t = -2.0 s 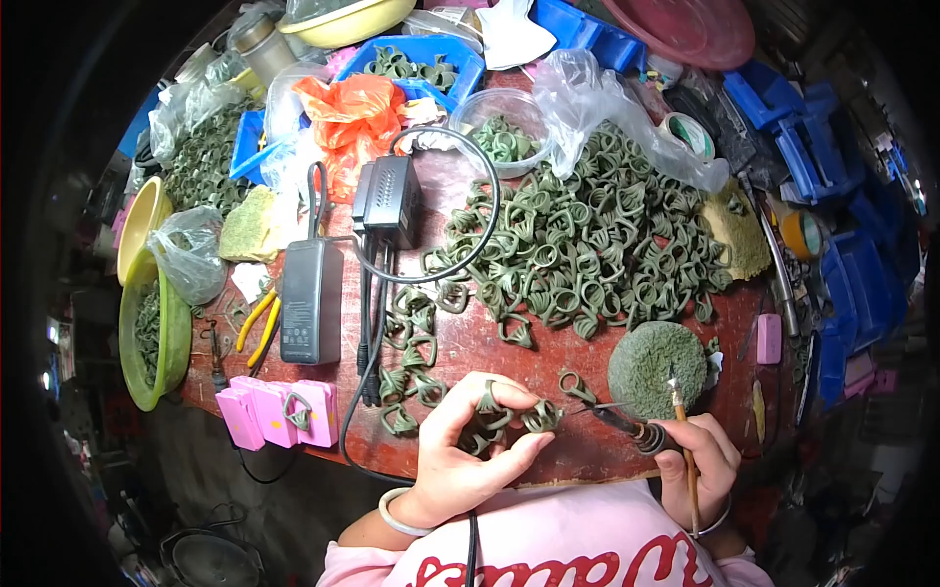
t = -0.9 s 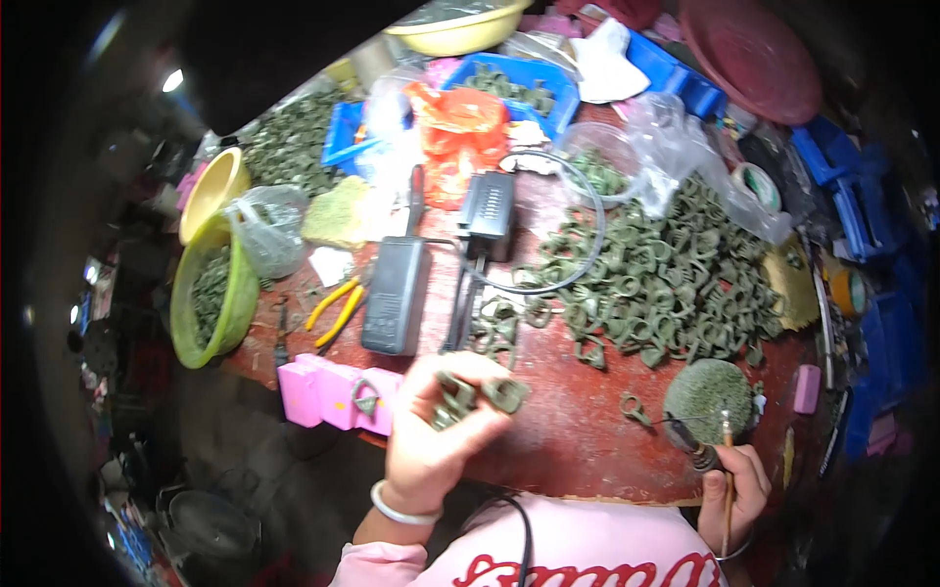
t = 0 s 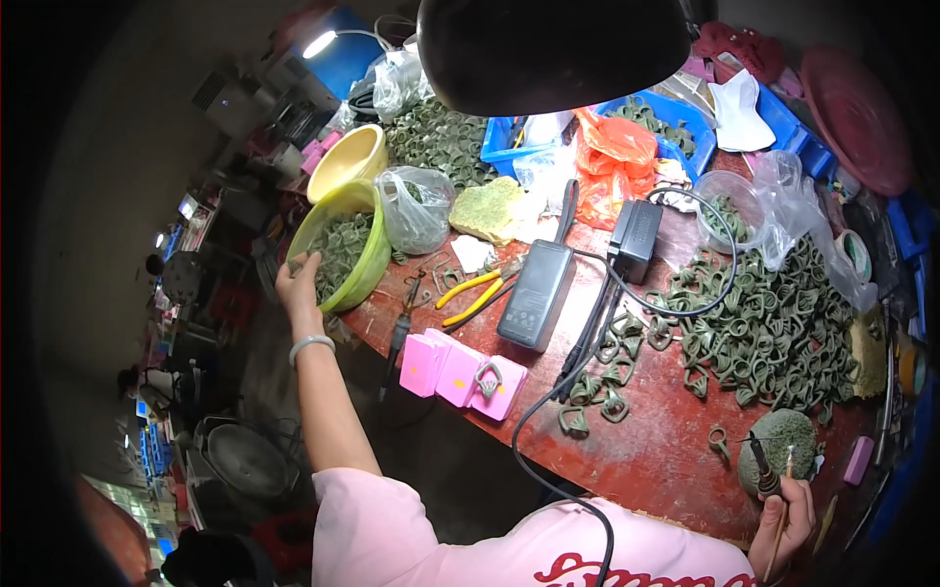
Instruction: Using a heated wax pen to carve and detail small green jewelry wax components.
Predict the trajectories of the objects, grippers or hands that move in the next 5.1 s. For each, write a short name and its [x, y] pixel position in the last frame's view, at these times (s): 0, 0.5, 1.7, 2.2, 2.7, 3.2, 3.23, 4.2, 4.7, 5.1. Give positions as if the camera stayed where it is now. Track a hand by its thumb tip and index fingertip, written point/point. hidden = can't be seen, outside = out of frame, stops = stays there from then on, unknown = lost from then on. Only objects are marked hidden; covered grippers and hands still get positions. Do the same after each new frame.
black heated wax pen: [764, 470] [762, 471] [762, 477] [769, 469] [765, 472] [737, 435] [737, 435] [748, 460] [753, 475] [779, 506]
wooden-handled carving knife: [781, 514] [780, 514] [780, 515] [785, 513] [783, 517] [765, 482] [765, 482] [770, 485] [775, 499] [783, 496]
green wax ring: [718, 440] [718, 440] [718, 440] [718, 440] [708, 459] [718, 457] [720, 458] [705, 457] [702, 451] [697, 447]
left hand: [316, 252]/[305, 253] [323, 240]/[313, 238] [322, 243]/[325, 249] [386, 299]/[387, 280] [701, 468]/[717, 446] [703, 468]/[718, 429] [702, 468]/[719, 430] [701, 475]/[721, 432] [692, 473]/[710, 435] [696, 467]/[705, 430]
right hand: [774, 494]/[775, 477] [775, 495]/[775, 478] [770, 499]/[775, 485] [769, 496]/[781, 482] [765, 500]/[781, 484] [715, 476]/[744, 449] [716, 475]/[745, 448] [729, 482]/[754, 464] [743, 497]/[765, 477] [756, 501]/[763, 483]

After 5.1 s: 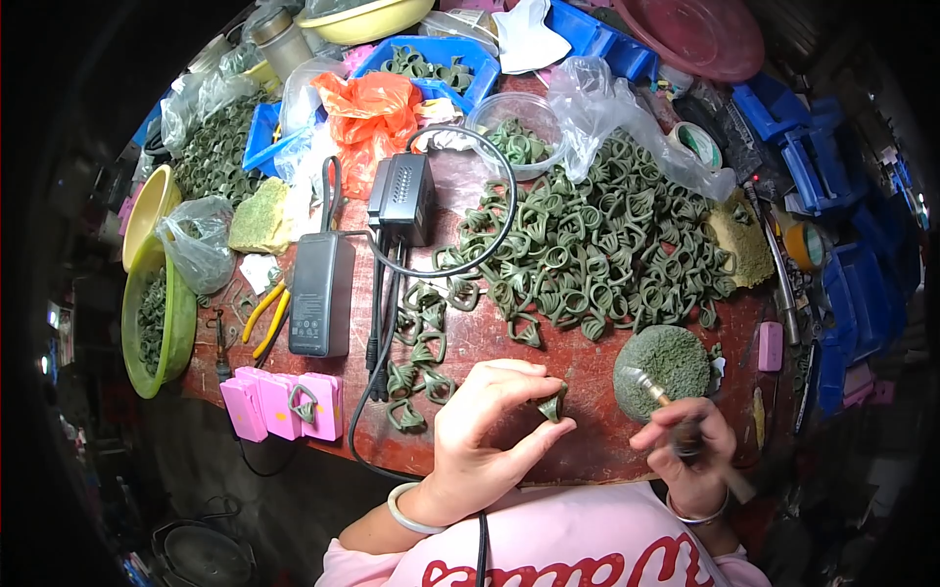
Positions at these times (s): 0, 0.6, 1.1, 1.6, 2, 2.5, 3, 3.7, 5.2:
black heated wax pen: [687, 440] [697, 448] [701, 447] [721, 426] [717, 421] [703, 425] [701, 426] [704, 426] [694, 445]
green wax ring: [552, 406] [564, 421] [563, 421] [565, 419] [552, 420] [543, 423] [540, 422] [502, 398] [503, 435]
green wax ring: [524, 330] [524, 330] [524, 330] [524, 330] [524, 330] [524, 330] [524, 330] [561, 382] [553, 421]
left hand: [562, 427]/[551, 389] [568, 438]/[566, 405] [573, 438]/[565, 404] [556, 434]/[563, 396] [523, 395]/[560, 388] [524, 388]/[561, 400] [524, 388]/[562, 402] [559, 406]/[555, 389] [568, 442]/[555, 404]
right hand: [653, 446]/[655, 420] [617, 440]/[624, 422] [618, 439]/[631, 421] [651, 421]/[656, 401] [649, 421]/[655, 402] [634, 425]/[639, 409] [637, 425]/[639, 408] [639, 425]/[646, 411] [637, 421]/[647, 402]

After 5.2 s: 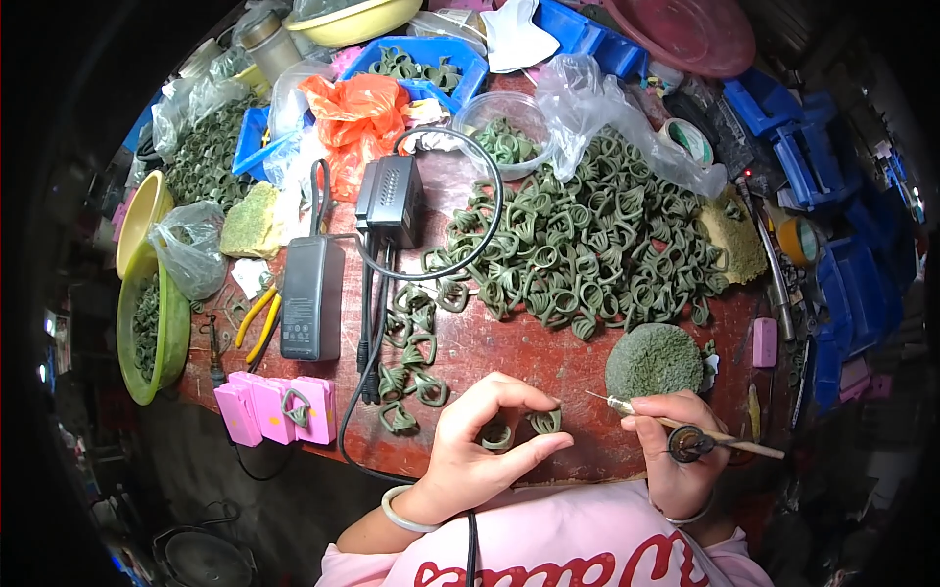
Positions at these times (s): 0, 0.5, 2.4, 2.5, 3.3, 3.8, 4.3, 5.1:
black heated wax pen: [687, 443] [674, 462] [624, 461] [626, 461] [647, 479] [652, 467] [646, 462] [677, 450]
wooden-handled carving knife: [687, 429] [676, 437] [654, 439] [654, 438] [663, 445] [669, 437] [667, 434] [680, 429]
green wax ring: [495, 436] [489, 428] [515, 430] [515, 429] [512, 428] stops
green wax ring: [545, 421] [551, 415] [551, 403] [551, 403] [546, 404] [541, 405] [541, 403] [552, 396]
left hand: [561, 442]/[547, 404] [556, 441]/[546, 397] [524, 386]/[558, 388] [523, 385]/[556, 386] [515, 388]/[553, 386] [511, 386]/[550, 384] [513, 386]/[549, 382] [518, 386]/[536, 384]
right hand: [630, 420]/[639, 401] [616, 442]/[622, 420] [599, 434]/[596, 408] [597, 432]/[595, 406] [595, 438]/[604, 412] [601, 434]/[609, 409] [600, 434]/[605, 408] [615, 426]/[621, 405]

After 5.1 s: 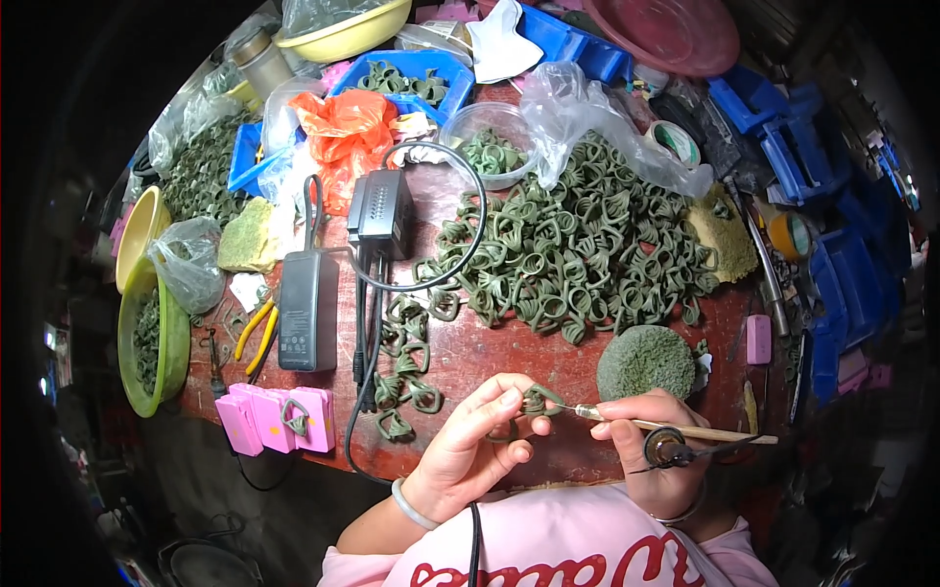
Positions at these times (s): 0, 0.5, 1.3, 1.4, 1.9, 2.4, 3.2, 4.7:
black heated wax pen: [665, 449] [610, 459] [623, 451] [629, 466] [685, 447] [625, 424] [667, 464] [679, 434]
wooden-handled carving knife: [668, 429] [646, 437] [648, 431] [647, 438] [673, 423] [674, 443] [654, 432] [666, 419]
green wax ring: [499, 430] [489, 417] hidden hidden hidden [470, 415] [479, 424] [472, 416]
left hand: [507, 391]/[526, 389] [522, 404]/[532, 393] [517, 398]/[538, 381] [515, 396]/[538, 378] [507, 399]/[528, 374] [510, 408]/[512, 370] [531, 427]/[528, 386] [513, 411]/[526, 379]
right hand: [604, 428]/[607, 407] [597, 439]/[584, 410] [589, 434]/[585, 412] [586, 437]/[584, 415] [614, 428]/[614, 408] [622, 446]/[641, 408] [602, 429]/[592, 413] [616, 425]/[619, 402]

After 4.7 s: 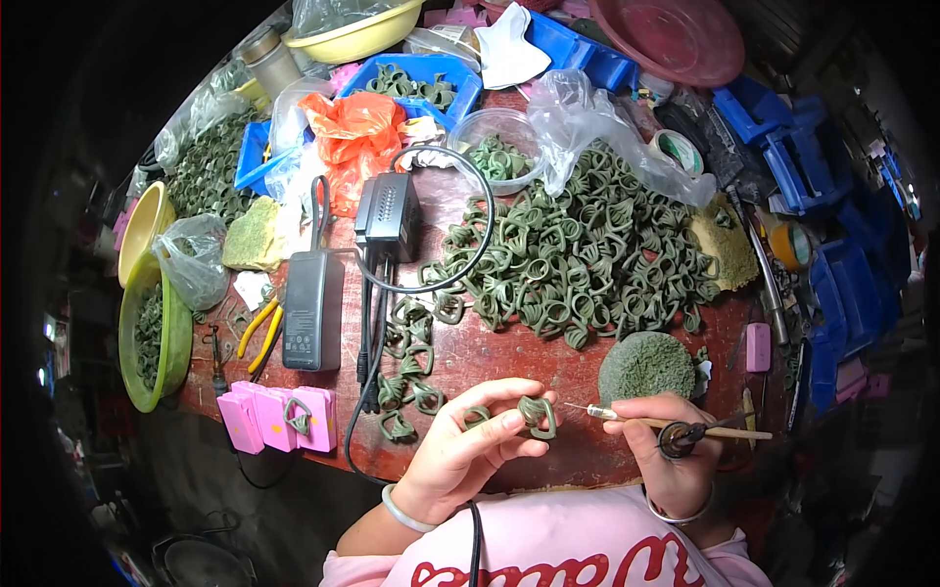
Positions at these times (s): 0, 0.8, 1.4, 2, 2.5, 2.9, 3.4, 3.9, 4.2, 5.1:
black heated wax pen: [680, 439] [675, 445] [703, 416] [619, 430] [609, 428] [607, 428] [609, 428] [610, 432] [607, 433] [626, 430]
wooden-handled carving knife: [668, 424] [656, 428] [684, 409] [672, 447] [662, 445] [660, 444] [661, 443] [662, 445] [658, 445] [677, 448]
left hand: [517, 414]/[530, 382] [533, 418]/[543, 394] [531, 414]/[539, 392] [514, 418]/[516, 388] stops
right hand: [619, 430]/[622, 407] [607, 427]/[607, 409] [636, 416]/[635, 400] [621, 457]/[643, 417] [615, 450]/[637, 418] [613, 451]/[636, 417] [616, 451]/[637, 418] [615, 455]/[635, 419] [613, 454]/[632, 420] [633, 452]/[652, 415]

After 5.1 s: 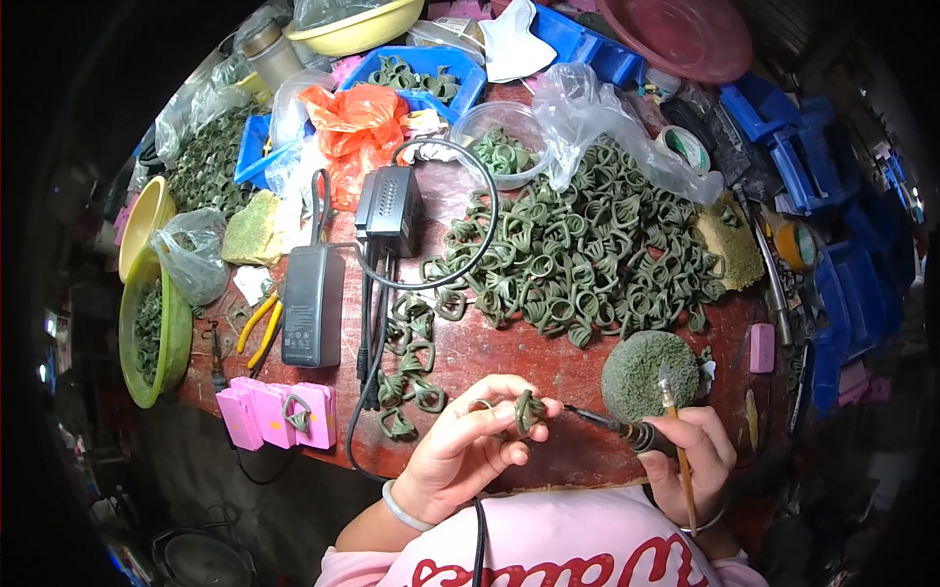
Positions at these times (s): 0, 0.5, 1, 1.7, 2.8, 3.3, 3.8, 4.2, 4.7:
black heated wax pen: [629, 431] [618, 439] [610, 439] [606, 439] [656, 389] [713, 431] [685, 433] [700, 433] [703, 435]
wooden-handled carving knife: [680, 451] [668, 450] [663, 450] [657, 450] [697, 436] [696, 418] [664, 425] [673, 425] [679, 423]
green wax ring: [482, 408] [481, 410] [482, 409] hidden [509, 387] [481, 435] [492, 437] [481, 440] [480, 443]
green wax ring: [527, 412] [526, 413] [521, 410] [523, 413] [564, 394] stops
green wax ring: hidden hidden hidden hidden [551, 352] [550, 394] [539, 406] [519, 422] [533, 425]
left hand: [504, 412]/[523, 387] [501, 413]/[521, 389] [499, 413]/[521, 390] [503, 417]/[521, 401] [544, 380]/[532, 374] [544, 428]/[541, 412] [548, 437]/[551, 417] [530, 432]/[528, 422] [542, 455]/[541, 415]
right hand: [635, 454]/[656, 417] [620, 460]/[640, 423] [614, 462]/[636, 424] [612, 460]/[631, 423] [659, 420]/[676, 395] [644, 425]/[647, 396] [620, 436]/[616, 422] [630, 438]/[625, 430] [638, 426]/[637, 412]

